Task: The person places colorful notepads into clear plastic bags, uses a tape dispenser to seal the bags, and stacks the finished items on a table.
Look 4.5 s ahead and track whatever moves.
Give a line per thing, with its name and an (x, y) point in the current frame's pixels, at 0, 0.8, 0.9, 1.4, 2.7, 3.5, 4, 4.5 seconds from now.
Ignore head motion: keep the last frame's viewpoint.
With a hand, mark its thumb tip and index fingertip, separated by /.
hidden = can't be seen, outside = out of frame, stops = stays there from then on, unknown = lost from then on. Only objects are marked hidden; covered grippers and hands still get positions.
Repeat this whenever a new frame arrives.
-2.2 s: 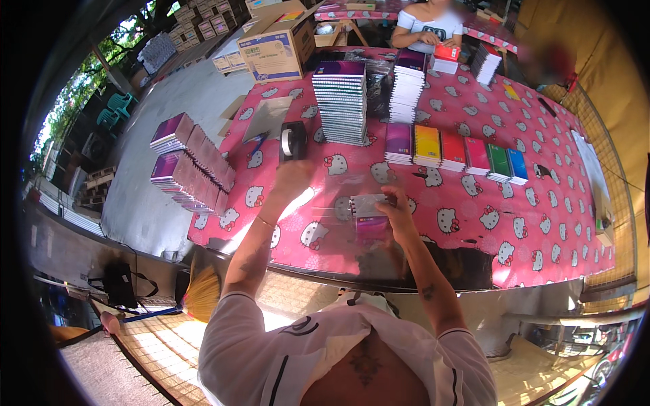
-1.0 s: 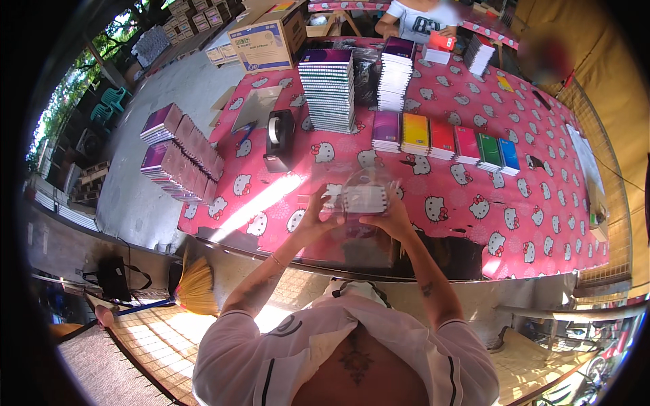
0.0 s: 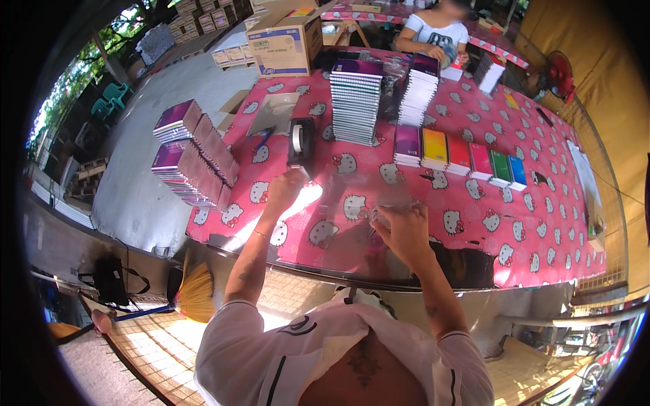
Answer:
plastic-wrapped notepad bundle with purple cover: (384, 225) (383, 231) (382, 231) (386, 227) (385, 222) (382, 224) (342, 236) (213, 185)
left hand: (304, 181)/(305, 178) (395, 212)/(402, 209) (395, 213)/(405, 201) (380, 215)/(384, 196) (290, 157)/(288, 157) (390, 199)/(384, 201) (331, 221)/(334, 210) (226, 200)/(186, 189)
right hand: (376, 221)/(381, 208) (395, 220)/(394, 205) (392, 222)/(393, 202) (396, 221)/(396, 195) (394, 213)/(397, 199) (392, 215)/(398, 195) (349, 210)/(341, 203) (323, 182)/(314, 171)

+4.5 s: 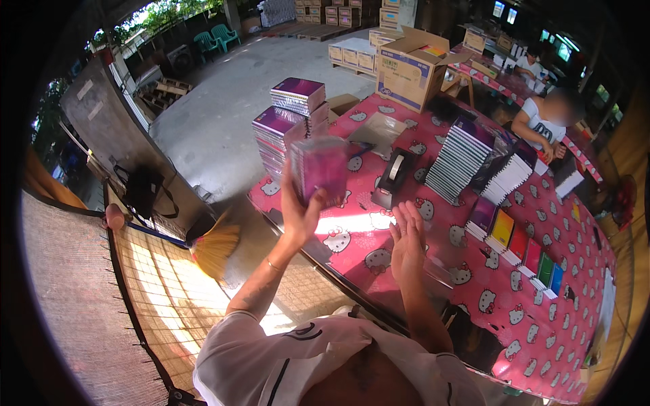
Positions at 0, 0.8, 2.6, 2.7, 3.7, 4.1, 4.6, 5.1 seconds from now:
plastic-wrapped notepad bundle with purple cover: (320, 172) (279, 109) stops
stack of assorted colorful spiral notepads: hidden hidden (491, 326) (490, 327) (505, 327) (496, 326) (496, 326) (493, 332)
left hand: (321, 190)/(288, 160) (432, 207)/(431, 188) (515, 289)/(514, 283) (508, 296)/(507, 290) (519, 316)/(516, 311) (505, 253)/(515, 245) (511, 284)/(508, 277) (524, 300)/(510, 295)
right hand: (414, 218)/(408, 205) (510, 305)/(520, 298) (516, 315)/(515, 307) (517, 312)/(517, 303) (523, 304)/(529, 293) (526, 313)/(530, 306) (525, 273)/(529, 263) (512, 325)/(509, 320)

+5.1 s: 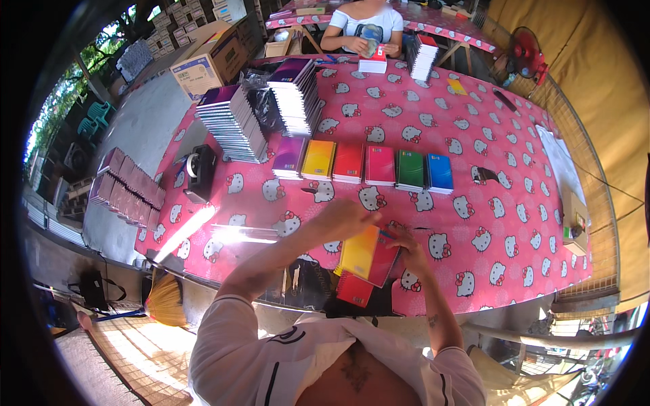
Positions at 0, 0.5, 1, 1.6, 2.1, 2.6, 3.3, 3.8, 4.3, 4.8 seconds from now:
stack of assorted colorful spiral notepads: (366, 269) (372, 266) (374, 265) (366, 265) (354, 282) (361, 270) (348, 286) (253, 254) (247, 230) (244, 231)
yellow spiral notepad: (359, 251) (337, 173) (337, 185) stops
purple spiral notepad: (289, 154) (289, 154) (301, 145) (356, 264) hidden hidden hidden hidden hidden hidden
left hand: (374, 221)/(355, 222) (346, 146)/(332, 137) (307, 163)/(299, 148) (363, 269)/(347, 238) (348, 289)/(348, 247) (360, 286)/(356, 243) (341, 301)/(348, 268) (239, 261)/(244, 245) (239, 231)/(239, 229) (229, 270)/(231, 266)
right hand: (402, 249)/(389, 245) (399, 252)/(410, 239) (394, 263)/(407, 253) (384, 249)/(390, 241) (354, 291)/(382, 258) (348, 280)/(374, 255) (376, 280)/(364, 253) (275, 247)/(284, 231) (274, 222)/(283, 219) (263, 272)/(264, 267)

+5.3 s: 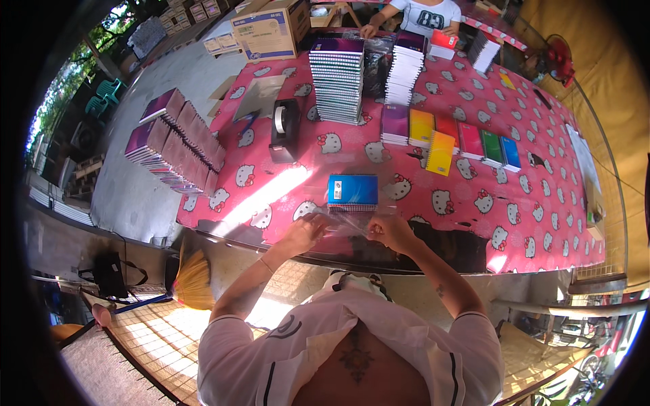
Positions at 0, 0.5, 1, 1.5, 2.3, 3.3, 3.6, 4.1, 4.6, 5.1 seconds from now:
clear plastic wrapping sheet: (350, 208) (351, 209) (354, 196) (352, 197) (363, 181) (359, 199) (360, 195) (354, 196) (354, 194) (344, 195)
left hand: (324, 230)/(324, 223) (319, 236)/(323, 229) (322, 190)/(324, 190) (316, 194)/(318, 195) (352, 164)/(353, 155) (356, 205)/(355, 202) (355, 195)/(355, 194) (351, 203)/(355, 192) (289, 161)/(283, 151) (272, 155)/(272, 156)
right hand: (370, 235)/(371, 227) (385, 223)/(386, 220) (386, 188)/(383, 190) (383, 197)/(388, 189) (338, 229)/(340, 204) (340, 227)/(341, 207) (337, 226)/(342, 206) (366, 209)/(373, 185) (369, 211)/(367, 197) (365, 213)/(363, 198)

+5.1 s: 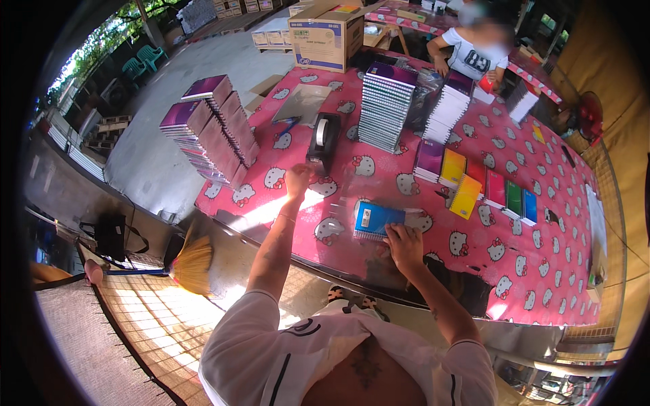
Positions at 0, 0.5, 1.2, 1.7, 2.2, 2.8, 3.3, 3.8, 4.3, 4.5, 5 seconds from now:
stack of assorted colorful spiral notepads: (379, 220) (387, 222) (393, 214) (392, 219) (390, 219) (395, 222) (392, 224) (392, 220) (393, 225) (394, 223) (395, 220)
clear plastic wrapping sheet: (379, 220) (389, 222) (395, 213) (391, 214) (388, 214) (397, 217) stops
left hand: (319, 164)/(319, 166) (388, 223)/(375, 224) (376, 211)/(378, 199) (325, 155)/(325, 156) (373, 202)/(381, 195) (397, 193)/(406, 191) (396, 208)/(390, 186) (391, 219)/(394, 197) (392, 216)/(393, 199) (395, 213)/(393, 189) (329, 154)/(329, 152)
right hand: (392, 241)/(394, 227) (391, 242)/(395, 231) (428, 191)/(415, 197) (405, 223)/(407, 208) (382, 224)/(386, 208) (408, 214)/(404, 206) (399, 219)/(397, 202) (401, 222)/(406, 195) (401, 217)/(406, 199) (406, 211)/(415, 192) (405, 214)/(412, 199)

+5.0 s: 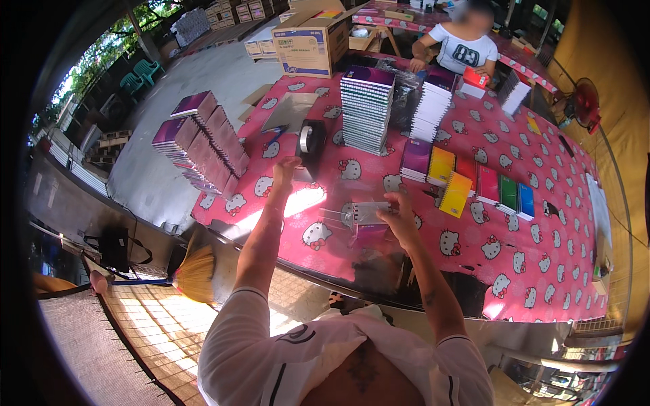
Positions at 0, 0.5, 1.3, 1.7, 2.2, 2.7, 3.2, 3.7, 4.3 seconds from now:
stack of assorted colorful spiral notepads: (370, 220) (370, 225) (377, 221) (373, 232) (369, 230) (362, 230) (370, 235) (367, 230) (366, 239)
clear plastic wrapping sheet: (370, 217) (371, 221) (377, 221) (374, 227) (370, 225) (363, 225) (371, 230) (368, 224) (366, 234)
left hand: (296, 162)/(296, 159) (362, 202)/(359, 195) (371, 232)/(362, 201) (361, 217)/(359, 202) (291, 169)/(292, 166) (350, 220)/(359, 211) (369, 221)/(377, 217) (366, 218)/(368, 196) (365, 230)/(370, 214)
right hand: (377, 213)/(384, 197) (377, 213)/(384, 197) (368, 236)/(354, 229) (380, 228)/(383, 209) (352, 231)/(356, 221) (349, 231)/(354, 218) (371, 253)/(374, 230) (379, 219)/(378, 200) (375, 231)/(379, 214)

